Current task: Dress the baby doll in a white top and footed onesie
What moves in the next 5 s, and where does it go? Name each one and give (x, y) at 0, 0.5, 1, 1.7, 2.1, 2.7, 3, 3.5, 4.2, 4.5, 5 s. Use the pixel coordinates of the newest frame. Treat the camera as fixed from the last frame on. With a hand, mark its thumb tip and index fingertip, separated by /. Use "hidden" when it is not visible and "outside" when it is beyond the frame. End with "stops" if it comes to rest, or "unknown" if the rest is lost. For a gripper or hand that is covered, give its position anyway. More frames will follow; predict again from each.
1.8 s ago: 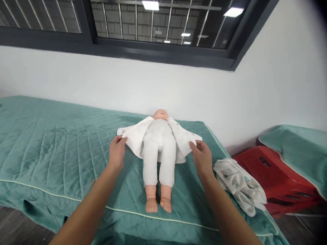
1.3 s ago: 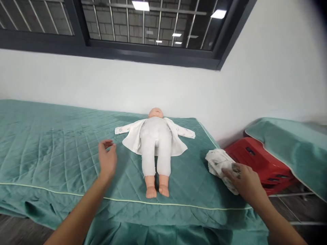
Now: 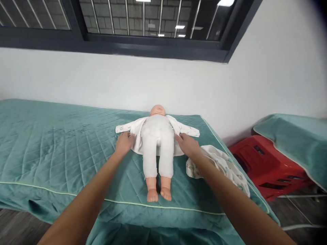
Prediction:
white baby top: (157, 133) (159, 130) (160, 126) (156, 126) stops
white printed baby pants: (217, 168) (217, 168) (217, 168) (217, 168) (217, 168) (213, 169) (194, 185) (160, 153) (149, 150) (140, 155) (155, 163)
left hand: (135, 135)/(133, 135) (147, 128)/(149, 133) (150, 123)/(154, 125) (126, 118)/(132, 119) (120, 124)/(118, 123) (149, 159)/(152, 154) (191, 165)/(191, 135) (162, 87)/(166, 80) (152, 101)/(148, 110) (145, 128)/(148, 118) (173, 142)/(175, 131)
right hand: (175, 136)/(178, 139) (175, 130)/(175, 135) (172, 123)/(170, 125) (184, 122)/(182, 122) (193, 130)/(193, 129) (213, 160)/(207, 157) (198, 131)/(195, 134) (190, 136)/(185, 116) (184, 74)/(194, 83) (160, 102)/(152, 118) (176, 84)/(166, 111)

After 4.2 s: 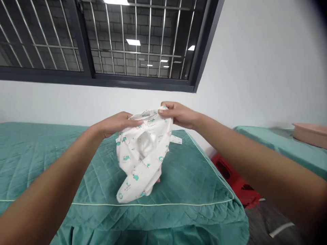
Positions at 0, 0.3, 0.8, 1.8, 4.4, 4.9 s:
baby doll: (151, 142) (151, 142) (151, 142) (151, 142) hidden (150, 149)
white printed baby pants: (144, 151) (139, 154) (149, 161) (143, 174) (148, 189) (147, 183)
left hand: (145, 124)/(143, 127) (143, 136)/(143, 132) (156, 142)/(159, 138) (150, 149)/(153, 147) unknown
right hand: (157, 114)/(163, 115) (149, 124)/(146, 132) (156, 115)/(153, 128) (152, 161)/(147, 158) (160, 178)/(161, 171) (161, 174)/(161, 165)

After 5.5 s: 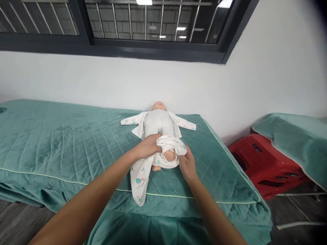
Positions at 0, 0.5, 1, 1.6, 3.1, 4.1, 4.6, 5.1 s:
white printed baby pants: (156, 158) (158, 155) (157, 151) (154, 152) (152, 151) (157, 148) stops
left hand: (162, 149)/(167, 145) (167, 137)/(170, 140) (158, 135)/(159, 135) (150, 145)/(154, 143) (150, 134)/(152, 135) (151, 140)/(154, 139) (154, 145)/(156, 142) (149, 135)/(153, 134)
right hand: (176, 151)/(176, 146) (178, 143)/(180, 138) (170, 140)/(162, 135) (160, 137)/(160, 134) (155, 141)/(150, 138) (154, 137)/(150, 135) (155, 134)/(151, 133) (154, 140)/(148, 137)

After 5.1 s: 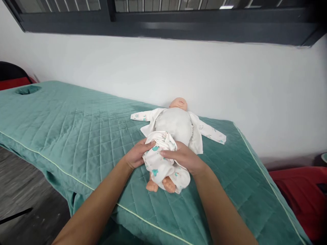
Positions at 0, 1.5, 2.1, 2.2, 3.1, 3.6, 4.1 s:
white printed baby pants: (165, 161) (166, 162) (165, 171) (164, 173) (156, 187) (158, 187) (159, 185)
left hand: (158, 142)/(163, 141) (163, 161)/(167, 149) (160, 170)/(161, 164) (164, 174)/(163, 166) (146, 189)/(144, 175) (150, 193)/(152, 173) (150, 183)/(149, 165)
right hand: (162, 152)/(156, 145) (162, 146)/(158, 142) (162, 167)/(153, 160) (165, 170)/(154, 162) (154, 176)/(164, 172) (155, 173)/(163, 171) (155, 180)/(163, 170)

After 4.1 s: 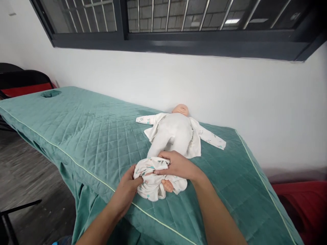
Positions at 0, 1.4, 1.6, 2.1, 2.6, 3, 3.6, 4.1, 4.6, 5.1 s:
white printed baby pants: (157, 178) (161, 170) (162, 169) (162, 170) (162, 166) (167, 159) (166, 160) stops
left hand: (149, 176)/(149, 162) (146, 162)/(148, 155) (145, 162)/(148, 151) (164, 150)/(164, 152) (169, 143)/(167, 147) (162, 128)/(161, 131) (160, 131)/(158, 134) (157, 133)/(158, 134) (156, 137)/(159, 137) (150, 131)/(147, 129)
right hand: (154, 173)/(162, 166) (164, 155)/(165, 150) (174, 146)/(174, 147) (172, 150)/(174, 147) (172, 148)/(172, 146) (188, 142)/(187, 141) (187, 141)/(188, 142) (188, 153)/(186, 154) (189, 152)/(192, 158) (198, 142)/(196, 140)

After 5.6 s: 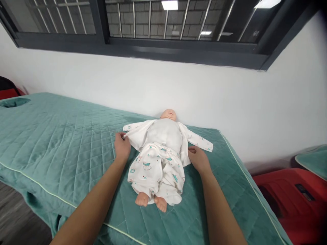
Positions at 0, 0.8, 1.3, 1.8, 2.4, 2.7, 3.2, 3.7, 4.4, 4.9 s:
left hand: (126, 137)/(126, 134) (128, 140)/(128, 136) (128, 140)/(129, 137) (145, 141)/(145, 140) (149, 149)/(145, 151) (148, 147)/(144, 149) (148, 139)/(145, 143) (149, 154)/(149, 145) (148, 152)/(150, 148) (151, 147)/(152, 145)
right hand: (187, 150)/(187, 150) (187, 148)/(189, 146) (198, 148)/(202, 148) (176, 148)/(177, 150) (174, 160)/(179, 160) (177, 154)/(180, 155) (177, 147)/(180, 150) (177, 158)/(177, 156) (176, 159)/(175, 157) (173, 154)/(171, 145)

